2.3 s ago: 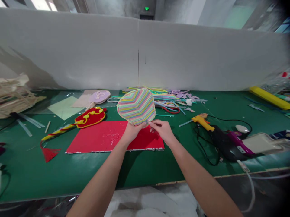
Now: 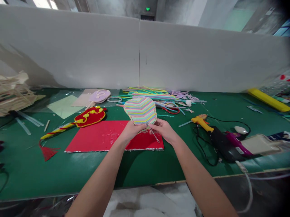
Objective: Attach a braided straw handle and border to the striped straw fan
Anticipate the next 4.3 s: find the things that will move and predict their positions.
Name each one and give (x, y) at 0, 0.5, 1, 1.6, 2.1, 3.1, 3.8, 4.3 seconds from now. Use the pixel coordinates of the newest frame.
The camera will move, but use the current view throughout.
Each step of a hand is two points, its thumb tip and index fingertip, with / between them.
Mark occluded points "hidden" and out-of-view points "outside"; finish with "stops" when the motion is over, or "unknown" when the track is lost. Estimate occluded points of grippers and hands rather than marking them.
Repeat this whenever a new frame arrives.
pastel striped fan with twisted handle: (141, 112) (144, 111) (159, 106) (170, 102) (175, 102) (167, 104) (172, 103) (182, 101)
left hand: (148, 125)/(149, 121) (148, 127)/(150, 122) (155, 125)/(154, 124) (157, 124)/(153, 124) (167, 122)/(163, 129) (151, 121)/(153, 123) (149, 121)/(151, 125) unknown
right hand: (150, 125)/(148, 123) (150, 129)/(147, 128) (154, 126)/(151, 121) (158, 119)/(156, 116) (161, 116)/(159, 116) (159, 120)/(157, 114) (157, 118)/(158, 119) (164, 114)/(163, 115)

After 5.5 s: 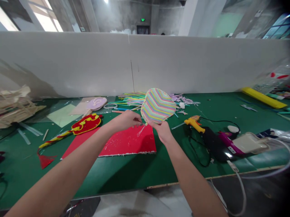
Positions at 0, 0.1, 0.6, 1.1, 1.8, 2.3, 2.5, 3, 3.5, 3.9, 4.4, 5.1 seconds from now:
pastel striped fan with twisted handle: (158, 107) (157, 107) (168, 104) (167, 105) (163, 105) (160, 104) (160, 105) (169, 103) (174, 105) (163, 107) (158, 106) (168, 105)
left hand: (140, 124)/(141, 126) (138, 124)/(139, 128) (147, 125)/(151, 129) (153, 126)/(156, 130) (148, 127)/(146, 133) (141, 126)/(140, 132) (139, 125)/(138, 132) (143, 125)/(145, 129) (146, 125)/(148, 123) (145, 126)/(148, 125) (144, 128)/(143, 130) (139, 125)/(142, 129)
right hand: (148, 122)/(149, 117) (147, 123)/(147, 118) (151, 120)/(152, 117) (154, 118)/(153, 121) (153, 120)/(153, 118) (149, 124)/(149, 119) (148, 125)/(148, 119) (151, 121)/(152, 117) (153, 118)/(155, 115) (154, 117)/(154, 117) (152, 122)/(151, 118) (148, 124)/(149, 120)

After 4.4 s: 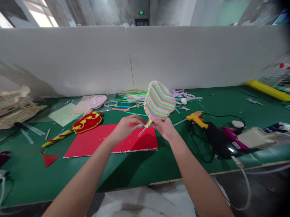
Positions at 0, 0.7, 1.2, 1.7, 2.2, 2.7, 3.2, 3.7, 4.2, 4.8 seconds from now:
pastel striped fan with twisted handle: (159, 102) (170, 100) (178, 100) (165, 100) (164, 99) (170, 98) (178, 99) (177, 101) (174, 98) (173, 97)
left hand: (145, 125)/(144, 128) (140, 122)/(143, 126) (148, 121)/(150, 119) (148, 123)/(148, 124) (141, 126)/(138, 131) (142, 126)/(140, 130) (144, 123)/(143, 125) (150, 123)/(149, 121) (149, 126)/(148, 123) (145, 128)/(146, 127)
right hand: (153, 119)/(151, 115) (149, 121)/(150, 117) (158, 113)/(157, 112) (157, 114)/(156, 113) (151, 121)/(151, 113) (152, 119)/(152, 116) (156, 114)/(156, 112) (160, 112)/(160, 112) (158, 113)/(157, 113) (157, 116)/(156, 113)

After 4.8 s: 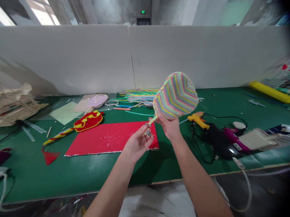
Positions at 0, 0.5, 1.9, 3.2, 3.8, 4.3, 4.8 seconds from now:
pastel striped fan with twisted handle: (175, 97) (170, 99) (165, 104) (159, 108) (169, 106) (186, 112) (171, 108)
left hand: (146, 127)/(147, 126) (151, 129)/(146, 131) (144, 127)/(142, 129) (141, 134)/(139, 140) (136, 128)/(137, 129) (145, 120)/(147, 122) (146, 122)/(145, 121)
right hand: (158, 115)/(158, 113) (157, 116)/(157, 113) (153, 116)/(151, 116) (148, 123)/(148, 125) (146, 120)/(146, 126) (154, 117)/(151, 119) (155, 114)/(154, 115)

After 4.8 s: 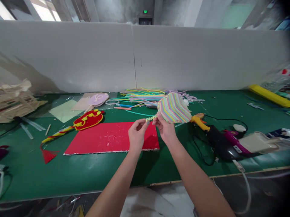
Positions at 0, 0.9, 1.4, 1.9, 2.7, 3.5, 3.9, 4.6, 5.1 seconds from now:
pastel striped fan with twisted handle: (174, 109) (169, 112) (157, 99) (169, 102) (165, 103) (161, 103) (164, 102) (159, 103) (157, 104)
left hand: (148, 122)/(147, 121) (140, 124)/(141, 127) (146, 137)/(146, 135) (149, 133)/(147, 137) (148, 136)/(147, 140) (150, 138)/(154, 138) (148, 138)/(148, 142) (149, 139)/(154, 141) (152, 140)/(153, 148)
right hand: (157, 114)/(156, 115) (151, 119)/(150, 118) (155, 118)/(152, 123) (153, 117)/(154, 125) stops

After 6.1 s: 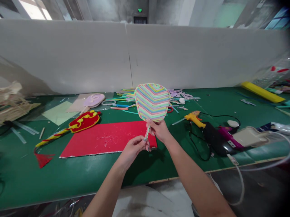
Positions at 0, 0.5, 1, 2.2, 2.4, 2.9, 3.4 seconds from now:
pastel striped fan with twisted handle: (152, 103) (154, 103) (158, 106) (153, 107) (154, 107) (153, 108) (149, 110)
left hand: (148, 140)/(147, 145) (146, 138)/(147, 142) (144, 137)/(148, 139) (144, 133)/(147, 136) (143, 132)/(147, 138) (145, 131)/(149, 137) (142, 125)/(143, 123)
right hand: (147, 120)/(148, 126) (146, 121)/(147, 126) (152, 116)/(152, 117) (145, 121)/(149, 127) (143, 121)/(147, 128) (149, 117)/(149, 120) (150, 116)/(148, 113)

